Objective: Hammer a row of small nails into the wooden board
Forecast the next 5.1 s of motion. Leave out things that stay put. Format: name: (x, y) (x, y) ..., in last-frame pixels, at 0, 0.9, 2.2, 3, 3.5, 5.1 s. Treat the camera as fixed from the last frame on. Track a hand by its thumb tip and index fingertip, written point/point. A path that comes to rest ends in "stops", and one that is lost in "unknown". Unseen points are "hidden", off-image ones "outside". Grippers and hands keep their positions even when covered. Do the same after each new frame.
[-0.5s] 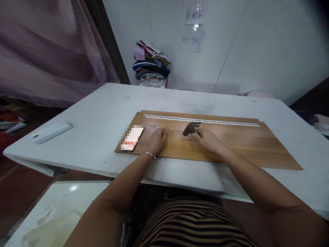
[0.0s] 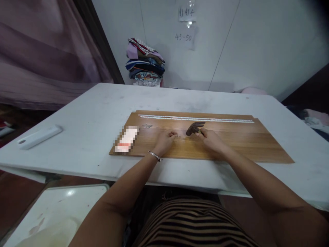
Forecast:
small metal nail: (177, 135) (186, 137) (182, 137) stops
left hand: (174, 135)/(177, 136) (182, 136)/(185, 138) (166, 132)/(167, 133) stops

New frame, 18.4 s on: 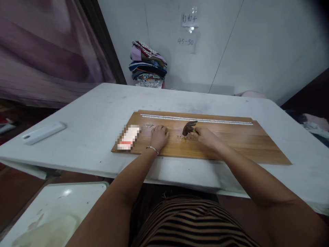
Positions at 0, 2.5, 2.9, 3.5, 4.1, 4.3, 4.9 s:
claw hammer: (190, 128) (175, 127) (177, 128) (180, 130) stops
left hand: (167, 132)/(167, 133) (180, 131)/(177, 136) unknown
right hand: (191, 133)/(192, 136) (217, 132)/(217, 132) (219, 132)/(217, 134) stops

